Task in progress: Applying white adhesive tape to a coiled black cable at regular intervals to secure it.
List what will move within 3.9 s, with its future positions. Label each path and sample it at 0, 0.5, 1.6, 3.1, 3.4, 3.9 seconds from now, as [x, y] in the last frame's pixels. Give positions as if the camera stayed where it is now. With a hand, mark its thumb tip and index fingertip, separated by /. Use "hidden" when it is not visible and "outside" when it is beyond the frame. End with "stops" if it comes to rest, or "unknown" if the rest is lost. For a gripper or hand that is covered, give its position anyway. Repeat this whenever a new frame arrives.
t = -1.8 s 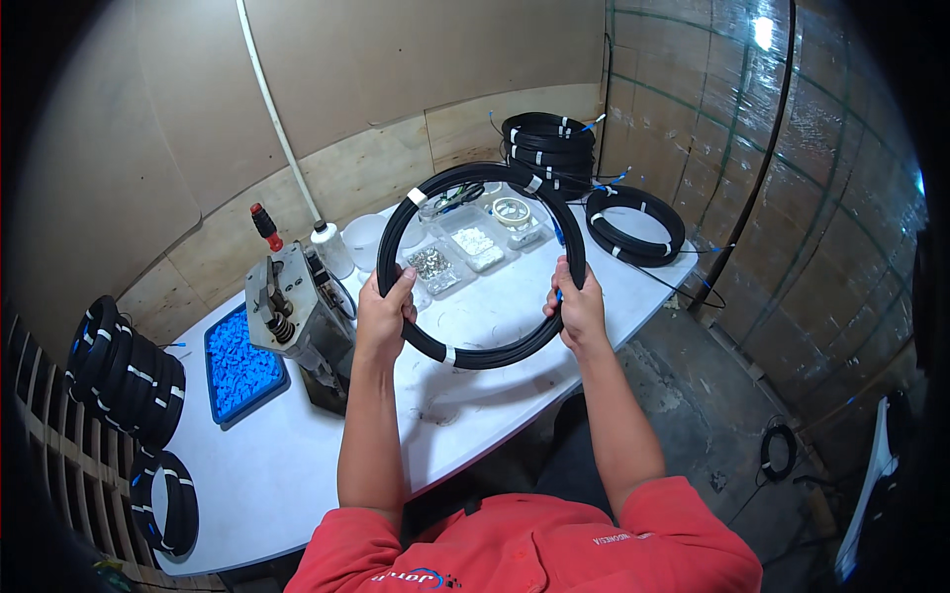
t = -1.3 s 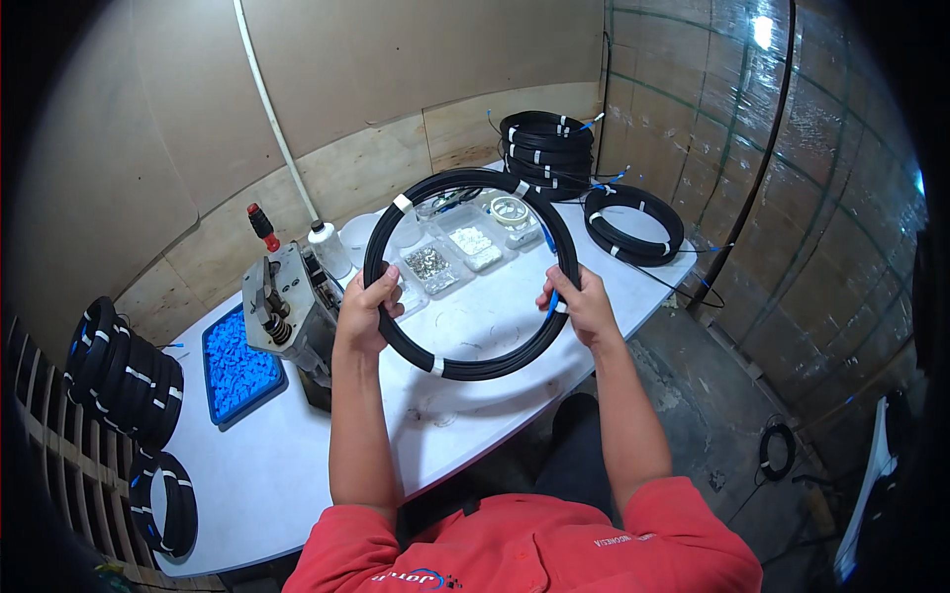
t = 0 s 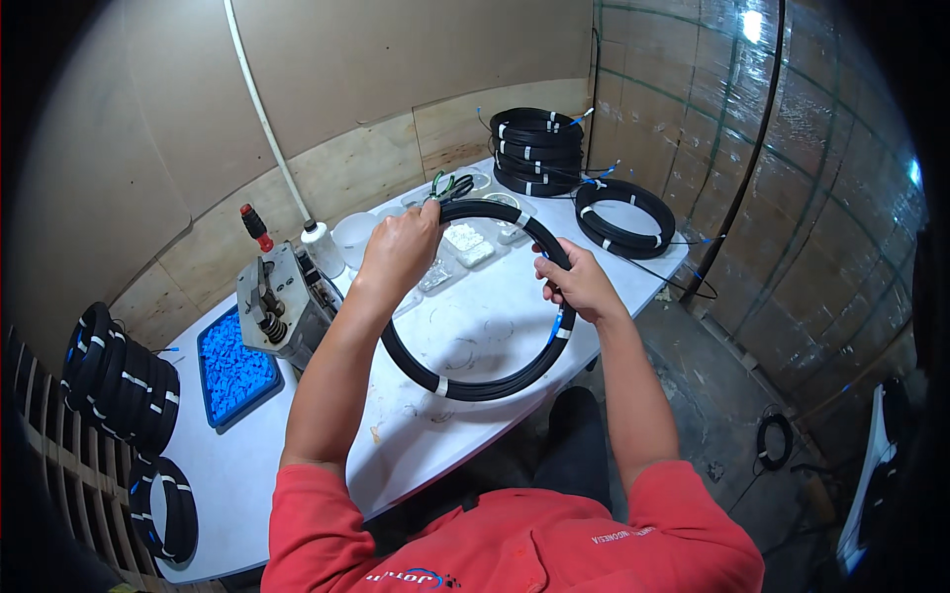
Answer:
black cable coil with white tape: [475, 299] [466, 301] [478, 263] [486, 272] [485, 275] [483, 260]
left hand: [443, 227]/[426, 222] [436, 231]/[433, 197] [409, 275]/[405, 281] [416, 298]/[405, 271] [427, 320]/[407, 273] [421, 288]/[418, 281]
right hand: [535, 260]/[536, 260] [535, 264]/[530, 257] [552, 238]/[559, 261] [558, 244]/[554, 248] [559, 245]/[554, 248] [554, 262]/[557, 253]

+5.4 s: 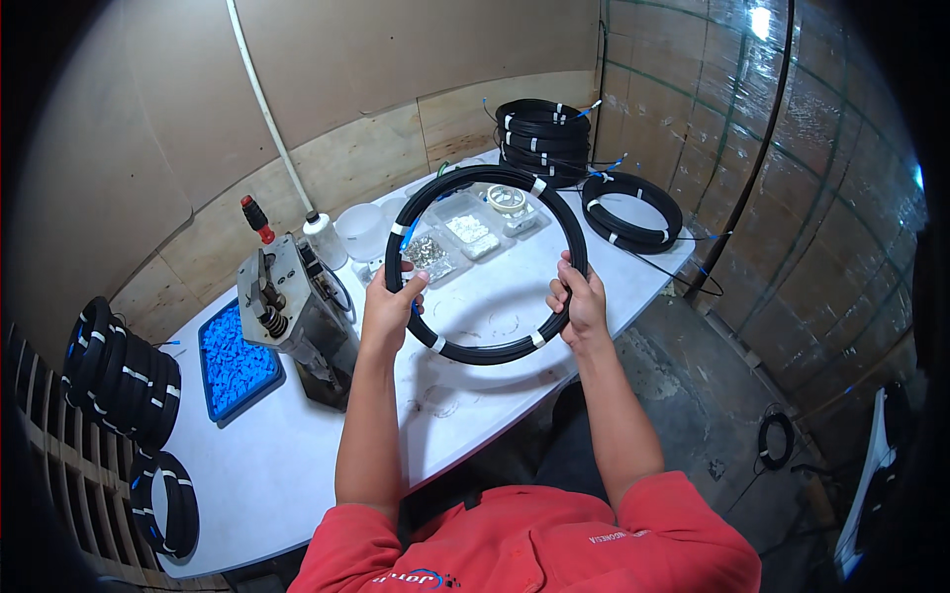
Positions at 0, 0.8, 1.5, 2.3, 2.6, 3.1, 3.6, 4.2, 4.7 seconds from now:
black cable coil with white tape: [485, 264] [484, 271] [476, 255] [469, 277] [466, 279] [473, 289] [476, 246] [473, 280] [477, 283]
left hand: [427, 276]/[413, 269] [412, 266]/[409, 281] [415, 284]/[413, 286] [399, 266]/[389, 278] [395, 258]/[386, 272] [394, 256]/[397, 265] [417, 291]/[410, 282] [406, 290]/[401, 268] [408, 286]/[405, 267]
right hand: [560, 263]/[563, 257] [552, 263]/[553, 258] [547, 280]/[552, 263] [534, 227]/[541, 229] [535, 236]/[535, 244] [541, 250]/[540, 256] [552, 253]/[553, 245] [550, 234]/[544, 243] [537, 250]/[545, 251]

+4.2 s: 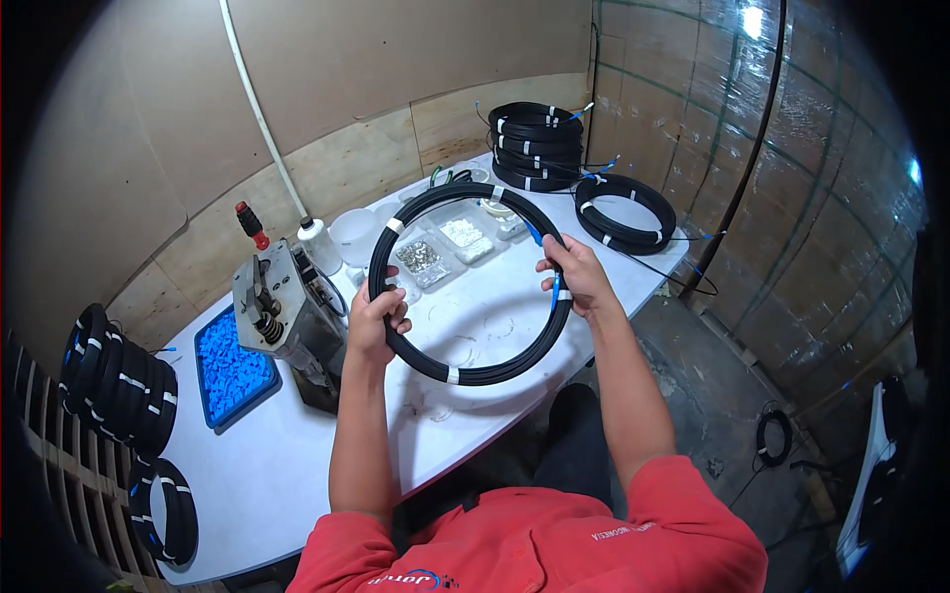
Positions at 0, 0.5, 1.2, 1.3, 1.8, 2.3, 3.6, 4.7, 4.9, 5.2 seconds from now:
black cable coil with white tape: [469, 283] [473, 286] [469, 295] [469, 297] [472, 294] [475, 239] [480, 294] [488, 252] [478, 250] [473, 279]
left hand: [403, 294]/[397, 272] [405, 290]/[401, 271] [399, 286]/[399, 273] [399, 282]/[400, 272] [403, 278]/[403, 266] [397, 308]/[414, 288] [410, 288]/[412, 273] [429, 297]/[418, 289] [409, 281]/[401, 278] [401, 268]/[397, 267]
right hand: [546, 237]/[540, 246] [533, 253]/[541, 254] [535, 260]/[537, 261] [537, 258]/[538, 261] [541, 261]/[541, 262] [558, 263]/[561, 248] [550, 261]/[546, 254] [568, 267]/[571, 247] [570, 267]/[565, 252] [542, 261]/[541, 259]

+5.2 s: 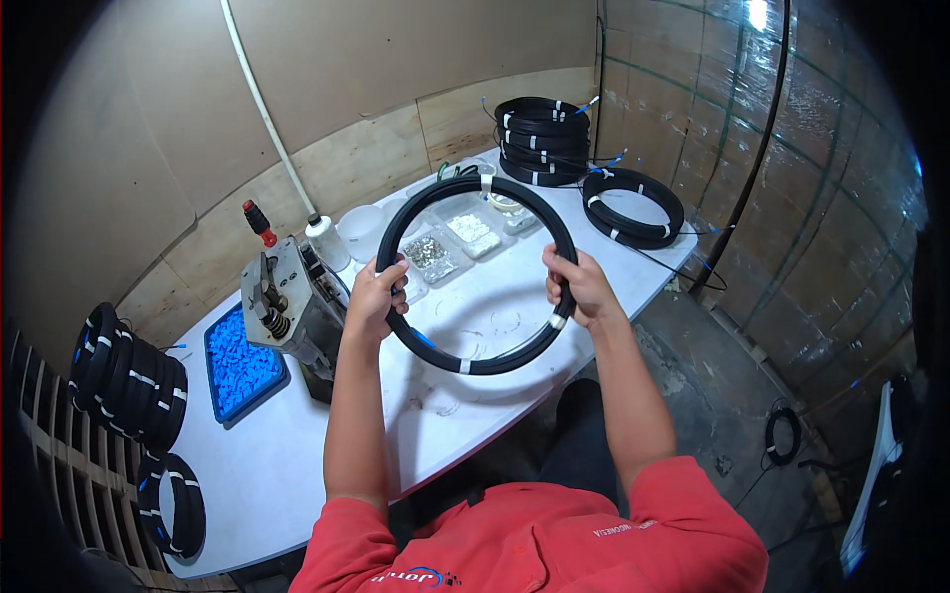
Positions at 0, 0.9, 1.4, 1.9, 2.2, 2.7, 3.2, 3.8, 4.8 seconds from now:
black cable coil with white tape: [477, 274] [487, 257] [473, 263] [490, 272] [478, 263] [471, 280] [476, 281] [486, 253] [464, 309]
left hand: [404, 264]/[401, 264] [407, 293]/[371, 286] [367, 278]/[367, 248] [404, 265]/[406, 267] [399, 266]/[400, 273] [398, 272]/[395, 280] [401, 269]/[400, 277] [385, 301]/[405, 294] [383, 276]/[384, 291]
right hand: [545, 255]/[545, 254] [560, 270]/[560, 253] [552, 300]/[564, 226] [563, 199]/[553, 231] [563, 236]/[562, 216] [563, 240]/[551, 254] [568, 244]/[556, 258] [557, 277]/[565, 258] [532, 265]/[528, 274]

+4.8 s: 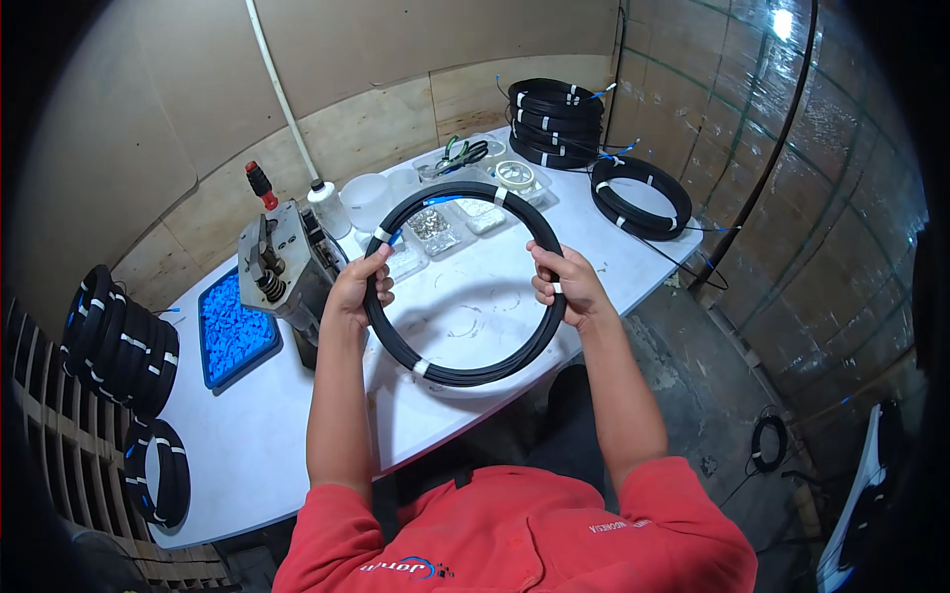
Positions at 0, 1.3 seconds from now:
black cable coil with white tape: [465, 283] [471, 238]
left hand: [385, 244]/[385, 260] [403, 281]/[390, 270]
right hand: [538, 244]/[532, 253] [543, 268]/[548, 250]

